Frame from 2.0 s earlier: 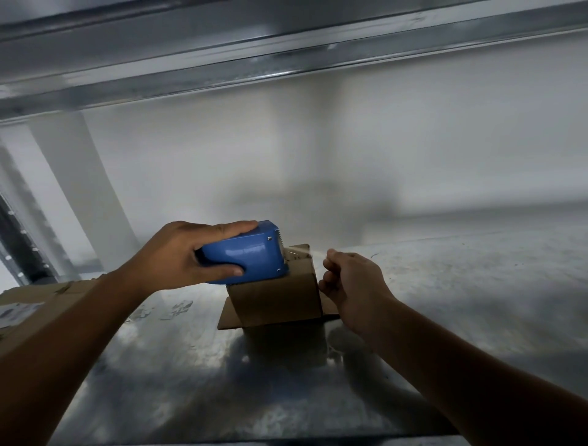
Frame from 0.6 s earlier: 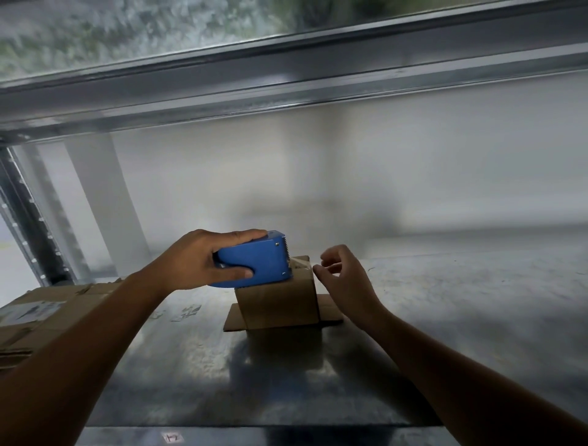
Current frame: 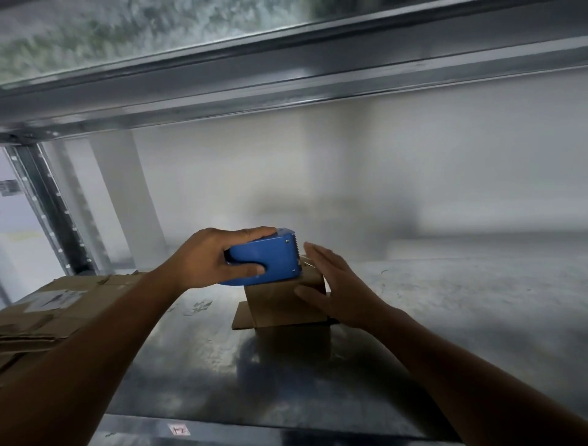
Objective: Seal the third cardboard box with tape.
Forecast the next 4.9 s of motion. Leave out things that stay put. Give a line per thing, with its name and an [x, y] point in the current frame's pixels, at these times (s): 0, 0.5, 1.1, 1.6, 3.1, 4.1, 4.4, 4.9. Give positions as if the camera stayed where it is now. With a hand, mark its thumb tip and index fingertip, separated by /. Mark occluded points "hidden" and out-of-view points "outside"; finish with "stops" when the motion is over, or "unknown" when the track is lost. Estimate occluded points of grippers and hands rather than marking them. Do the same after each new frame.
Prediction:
blue tape dispenser: [261, 257] [253, 245] [209, 256] [198, 261] [190, 270] [197, 261] [192, 268] [208, 252]
small cardboard box: [287, 296] [281, 296] [279, 294] [274, 292] [254, 291] [262, 293] [253, 291] [254, 288]
left hand: [260, 267]/[270, 226] [259, 247]/[272, 216] [215, 247]/[234, 236] [205, 251]/[224, 241] [192, 259]/[210, 249] [223, 262]/[223, 254] [210, 269]/[214, 255] [217, 248]/[219, 225]
right hand: [294, 285]/[304, 246] [299, 289]/[301, 244] [298, 287]/[292, 260] [296, 287]/[289, 255] [252, 291]/[241, 262] [253, 293]/[247, 259] [248, 294]/[242, 256] [253, 290]/[248, 257]

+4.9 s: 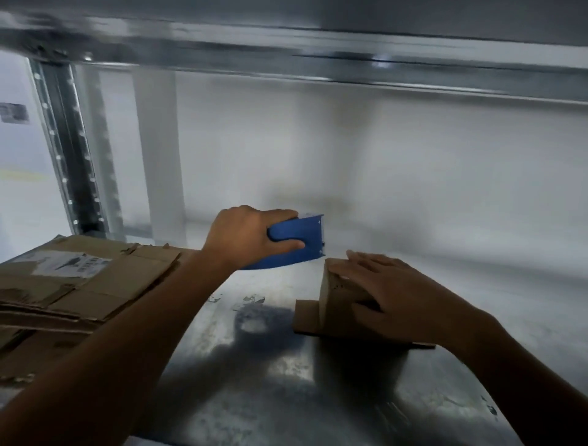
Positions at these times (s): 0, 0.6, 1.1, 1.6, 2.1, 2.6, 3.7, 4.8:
blue tape dispenser: [281, 243] [279, 253] [282, 254] [284, 255] [292, 250] [306, 244] [316, 250] [269, 245]
small cardboard box: [358, 302] [359, 298] [351, 303] [354, 300] [344, 303] stops
left hand: [301, 241]/[293, 212] [292, 250]/[284, 218] [296, 251]/[287, 219] [295, 252]/[288, 219] [299, 254]/[295, 216] [310, 250]/[314, 210] [318, 258]/[324, 205] [280, 247]/[281, 210]
right hand: [350, 303]/[332, 258] [347, 284]/[335, 258] [350, 287]/[333, 265] [350, 278]/[345, 254] [345, 290]/[342, 260] [363, 246]/[361, 231] [370, 241]/[360, 245] [398, 234]/[391, 244]

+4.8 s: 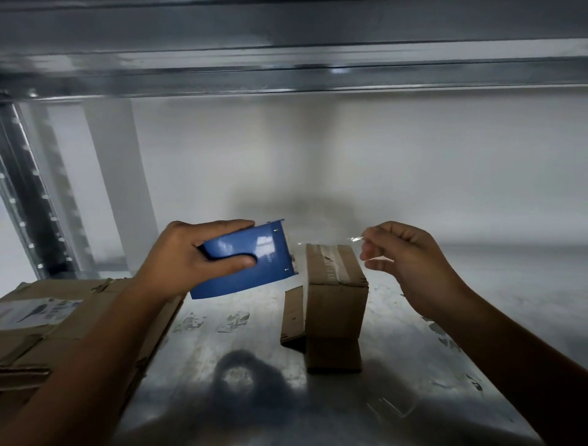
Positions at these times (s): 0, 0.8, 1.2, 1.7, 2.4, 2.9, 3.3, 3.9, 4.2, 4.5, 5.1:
blue tape dispenser: [243, 260] [243, 276] [241, 281] [244, 286] [245, 286] [238, 284] [232, 282] [230, 280] [230, 279] [232, 280] [225, 284]
small cardboard box: [333, 302] [333, 302] [333, 302] [333, 302] [333, 302] [317, 301] stops
left hand: [253, 261]/[250, 223] [250, 271]/[265, 246] [250, 276]/[267, 249] [256, 283]/[270, 256] [254, 284]/[269, 255] [246, 282]/[261, 253] [239, 281]/[255, 250] [242, 274]/[254, 245] [244, 273]/[257, 243] [244, 277]/[256, 242] [249, 277]/[254, 256]
right hand: [367, 231]/[361, 241] [371, 274]/[370, 290] [365, 285]/[366, 307] [359, 284]/[357, 307] [350, 263]/[339, 234] [323, 281]/[309, 260] [324, 281]/[300, 263] [315, 281]/[297, 264] [302, 284]/[290, 267] [300, 287]/[287, 264] [301, 291]/[290, 257]

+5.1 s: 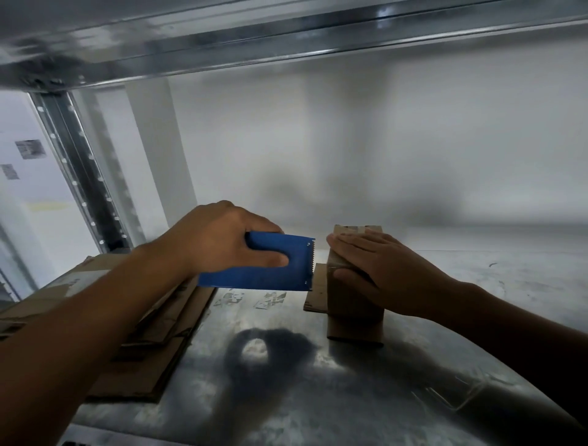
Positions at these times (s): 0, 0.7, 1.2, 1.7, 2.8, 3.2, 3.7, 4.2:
blue tape dispenser: [261, 261] [278, 248] [299, 236] [297, 255] [344, 213] [334, 229] [335, 234] [339, 235]
small cardboard box: [354, 282] [356, 283] [368, 280] [364, 282] [429, 268] [435, 273] [438, 275] [438, 266]
left hand: [285, 255]/[290, 234] [296, 254]/[286, 222] [313, 233]/[298, 213] [308, 252]/[296, 230] [357, 207]/[339, 183] [347, 223]/[331, 196] [344, 229]/[330, 201] [349, 231]/[336, 202]
right hand: [339, 271]/[327, 236] [337, 271]/[327, 239] [354, 264]/[332, 248] [340, 265]/[343, 263] [451, 252]/[412, 226] [437, 258]/[415, 225] [440, 265]/[412, 235] [457, 253]/[429, 238]

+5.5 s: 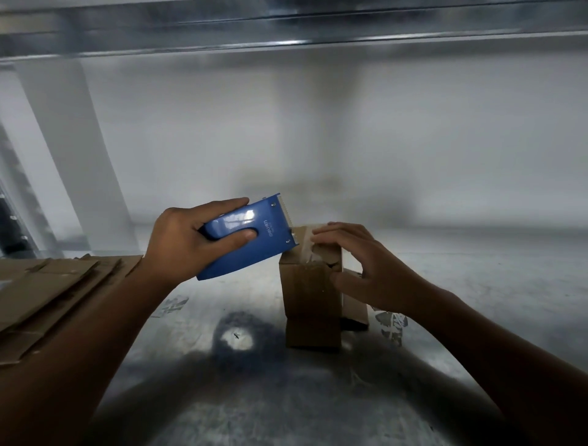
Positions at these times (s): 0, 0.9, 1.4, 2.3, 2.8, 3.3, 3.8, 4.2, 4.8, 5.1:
blue tape dispenser: [245, 236] [259, 241] [267, 241] [204, 235] [206, 252] [210, 260] [216, 264] [214, 263] [208, 261] [209, 265]
left hand: [250, 231]/[243, 200] [263, 231]/[264, 198] [270, 235]/[269, 196] [208, 227]/[213, 196] [213, 241]/[228, 214] [224, 251]/[234, 226] [223, 255]/[241, 226] [226, 252]/[241, 226] [221, 250]/[234, 221] [224, 253]/[237, 225]
right hand: [331, 273]/[313, 242] [331, 229]/[319, 214] [321, 225]/[317, 228] [354, 208]/[351, 221] [354, 246]/[358, 257] [346, 266]/[346, 283] [339, 264]/[347, 286] [344, 225]/[336, 202] [299, 265]/[291, 243] [298, 262]/[284, 239]

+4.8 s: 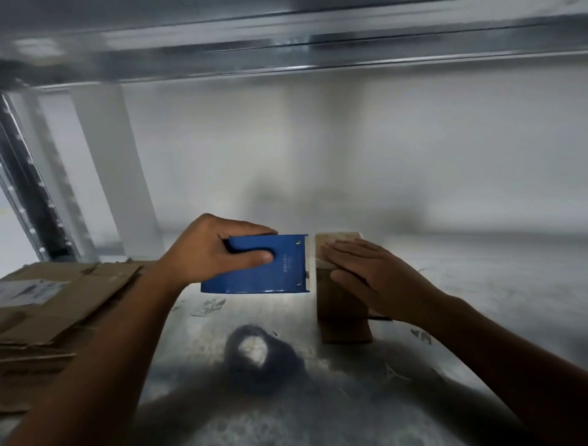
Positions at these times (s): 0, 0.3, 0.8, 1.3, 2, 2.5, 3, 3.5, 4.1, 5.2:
blue tape dispenser: [256, 264] [258, 268] [258, 280] [273, 270] [268, 259] [274, 268] [249, 281] [204, 287] [202, 297] [188, 312]
small cardboard box: [342, 285] [343, 285] [346, 286] [345, 287] [353, 290] [361, 293] [358, 296] [314, 312] [293, 309] [297, 303]
left hand: [269, 254]/[277, 228] [271, 257]/[279, 232] [267, 268]/[273, 241] [294, 258]/[283, 239] [279, 249]/[260, 231] [282, 255]/[260, 237] [256, 263]/[235, 245] [214, 278]/[200, 247] [219, 286]/[197, 273] [291, 265]/[291, 245]
right hand: [335, 268]/[324, 248] [334, 265]/[317, 245] [337, 271]/[320, 254] [343, 289]/[331, 262] [351, 283]/[324, 257] [335, 275]/[323, 273] [334, 279]/[319, 265] [286, 290]/[283, 274] [279, 298]/[283, 263] [309, 281]/[314, 238]

